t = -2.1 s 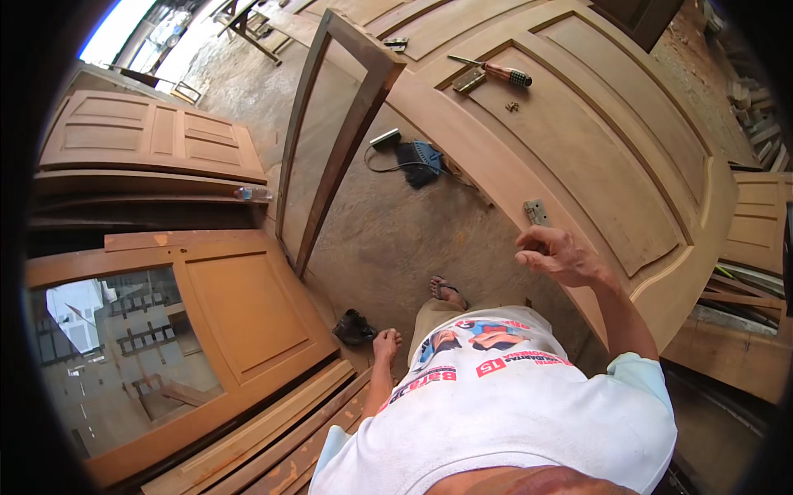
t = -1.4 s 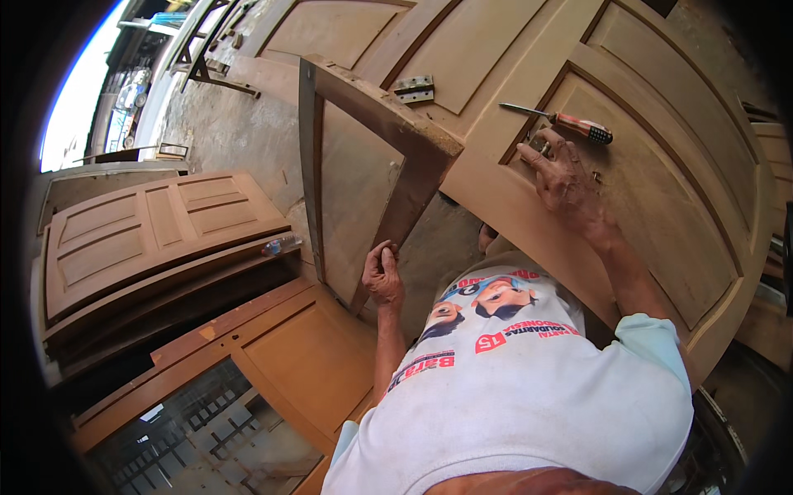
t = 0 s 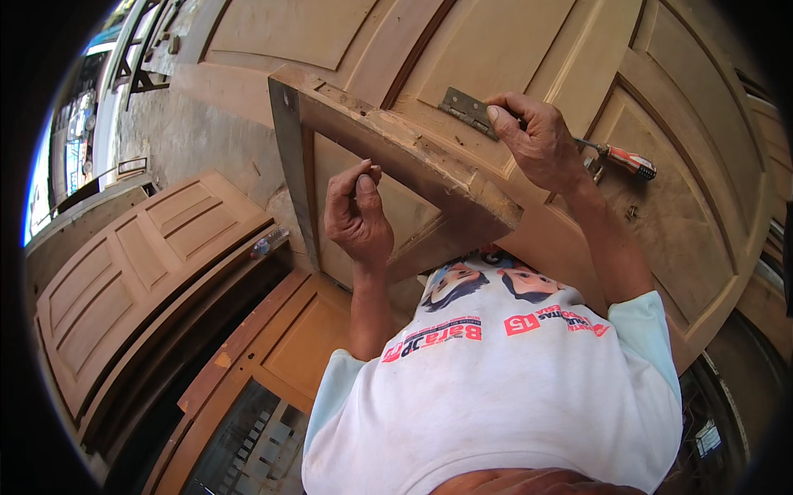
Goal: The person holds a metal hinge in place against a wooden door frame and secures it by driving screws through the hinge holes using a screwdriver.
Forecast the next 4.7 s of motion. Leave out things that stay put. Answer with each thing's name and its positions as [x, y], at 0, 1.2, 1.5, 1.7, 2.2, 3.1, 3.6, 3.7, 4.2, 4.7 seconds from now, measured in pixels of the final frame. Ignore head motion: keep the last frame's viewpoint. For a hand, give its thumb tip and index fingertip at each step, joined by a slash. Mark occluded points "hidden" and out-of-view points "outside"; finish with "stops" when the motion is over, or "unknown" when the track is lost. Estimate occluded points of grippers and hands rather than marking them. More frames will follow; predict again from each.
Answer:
open metal butt hinge: [470, 113] [464, 121] [445, 147] [446, 151] [442, 155] stops
left hand: [366, 177]/[366, 164] [427, 165]/[406, 126] [429, 166]/[406, 130] [428, 167]/[409, 137] [420, 178]/[405, 153] [418, 172]/[408, 156] [416, 164]/[407, 158] [417, 167]/[408, 160] [432, 185]/[420, 166] [431, 175]/[414, 161]
right hand: [492, 113]/[487, 117] [486, 130]/[477, 118] [466, 162]/[461, 147] [465, 167]/[459, 151] [472, 174]/[460, 157] [469, 178]/[460, 158] [464, 176]/[458, 159] [465, 177]/[457, 159] [465, 175]/[455, 158] [604, 175]/[606, 164]

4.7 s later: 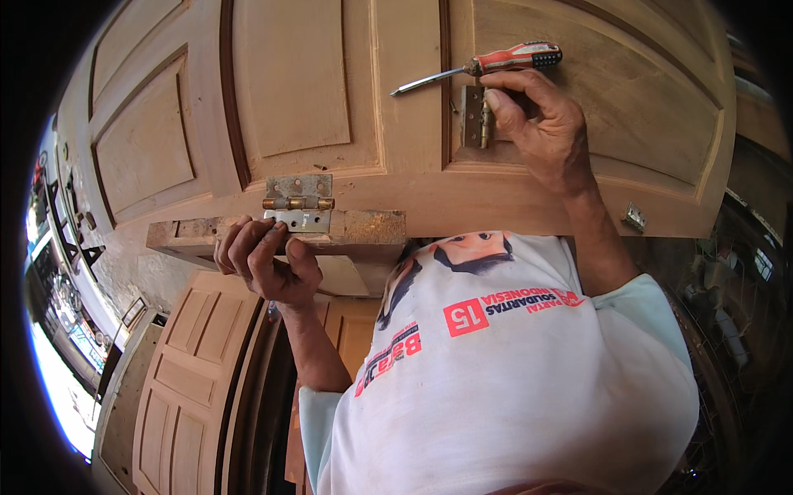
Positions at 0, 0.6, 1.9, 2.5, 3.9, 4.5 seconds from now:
left hand: [299, 238]/[283, 229] [293, 227]/[280, 219] [304, 226]/[291, 221] [304, 231]/[291, 222] [321, 232]/[303, 224] [315, 232]/[298, 225]
right hand: [492, 97]/[487, 83] [488, 111]/[487, 94] [474, 98]/[476, 95] [339, 164]/[330, 157] [301, 212]/[288, 209] [298, 219]/[288, 211]

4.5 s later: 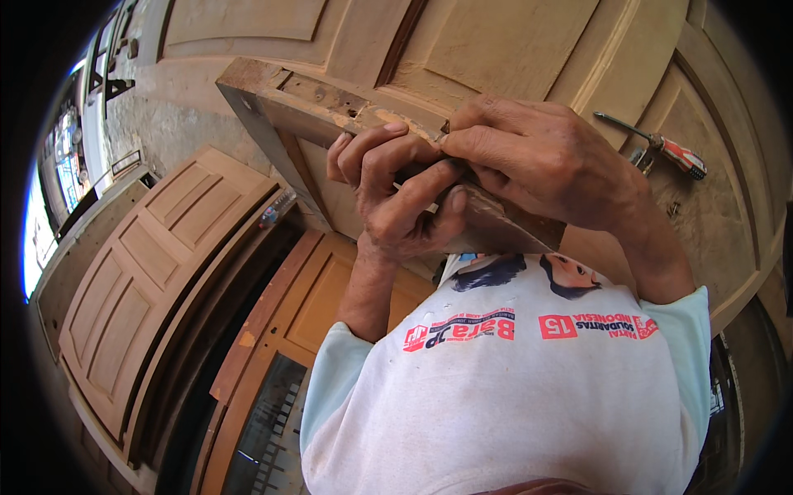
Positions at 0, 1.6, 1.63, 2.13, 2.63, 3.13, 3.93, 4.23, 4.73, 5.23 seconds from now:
open metal butt hinge: hidden [447, 146] [447, 146] [466, 160] [484, 171] [484, 165] [484, 166] [447, 165] [448, 161] [463, 165]
left hand: [464, 186]/[452, 168] [459, 184]/[452, 167] [459, 184]/[453, 167] [465, 186]/[455, 167] [465, 183]/[457, 165] [466, 184]/[458, 165] [462, 183]/[456, 166] [441, 177]/[432, 164] [437, 177]/[422, 158] [446, 174]/[436, 159]
right hand: [469, 166]/[468, 151] [476, 152]/[483, 143] [476, 152]/[483, 143] [469, 151]/[469, 139] [464, 146]/[474, 136] [473, 149]/[471, 137] [469, 151]/[466, 137] [442, 152]/[463, 139] [441, 152]/[443, 140] [445, 151]/[449, 134]

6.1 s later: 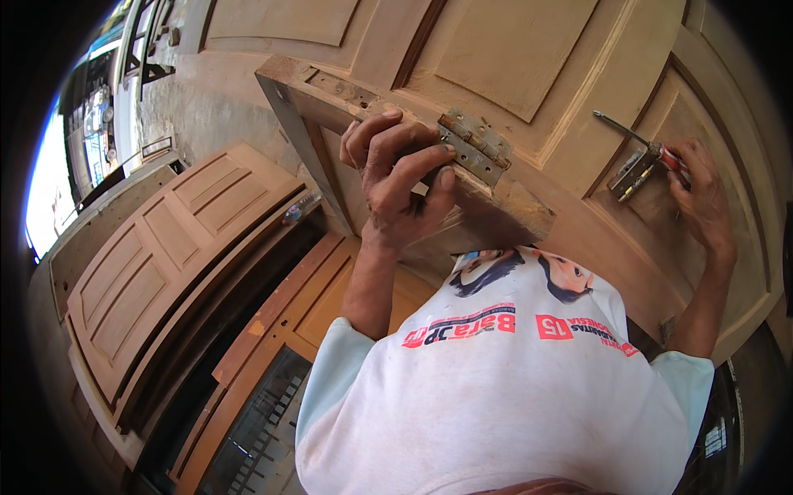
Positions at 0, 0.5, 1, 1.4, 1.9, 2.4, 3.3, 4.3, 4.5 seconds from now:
screwdriver with stars-and-stripes handle: [657, 152] [591, 147] [578, 136] [576, 127] [566, 93] [554, 54] [551, 64] [537, 59] [512, 64]
right hand: [678, 172]/[671, 144] [634, 174]/[624, 136] [624, 159]/[608, 123] [629, 150]/[608, 110] [672, 51]/outside outside unknown

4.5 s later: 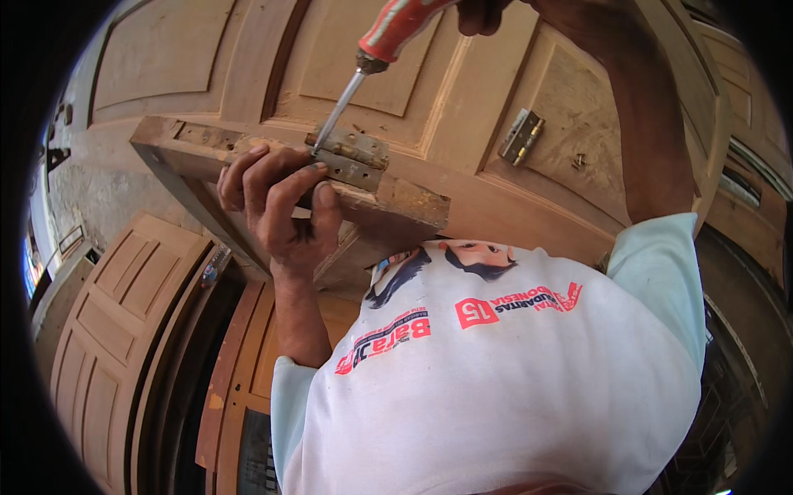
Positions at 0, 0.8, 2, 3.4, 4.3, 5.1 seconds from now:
open metal butt hinge: [349, 157] [344, 154] [365, 151] stops
screwdriver with stars-and-stripes handle: [377, 52] [446, 42] [399, 35] [413, 39] [420, 54] [416, 43]
small metal screw: [313, 153] [308, 157] [335, 147] stops
left hand: [332, 178]/[326, 168] [319, 178]/[313, 164] [345, 177]/[336, 168] stops

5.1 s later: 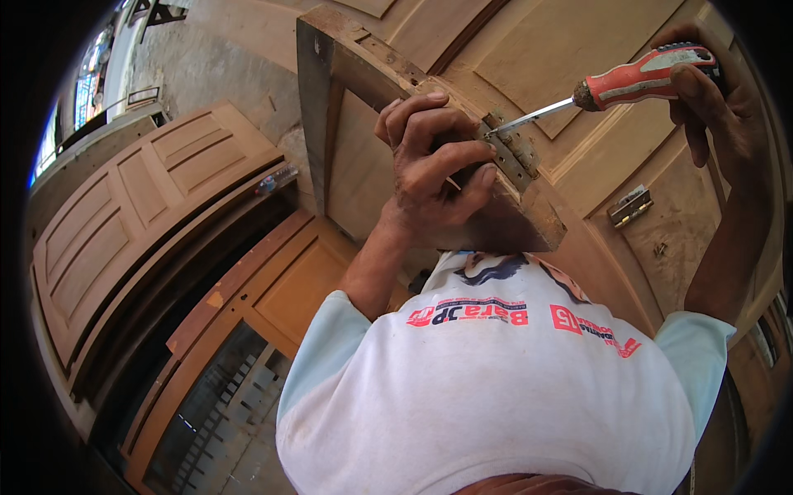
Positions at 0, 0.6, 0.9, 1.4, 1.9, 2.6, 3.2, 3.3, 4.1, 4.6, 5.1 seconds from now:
screwdriver with stars-and-stripes handle: [597, 92] [599, 89] [602, 96] [613, 117] [611, 116] [609, 101] [619, 115] [624, 111] [615, 121] stops
left hand: [484, 168]/[483, 151] [485, 169]/[485, 152] [491, 170]/[488, 154] [502, 173]/[495, 155] [503, 172]/[493, 158] [504, 172]/[495, 159] [502, 167]/[493, 161] [509, 168]/[498, 157] [505, 168]/[495, 156] [503, 166]/[494, 154] [499, 167]/[491, 151]
right hand: [680, 79]/[654, 35] [671, 62]/[652, 51] [658, 98]/[654, 56] [647, 151]/[649, 92] [644, 161]/[646, 99] [659, 150]/[657, 91] [663, 153]/[661, 97] [664, 135]/[664, 83] [670, 180]/[672, 125] [676, 181]/[677, 129] [662, 169]/[663, 123]

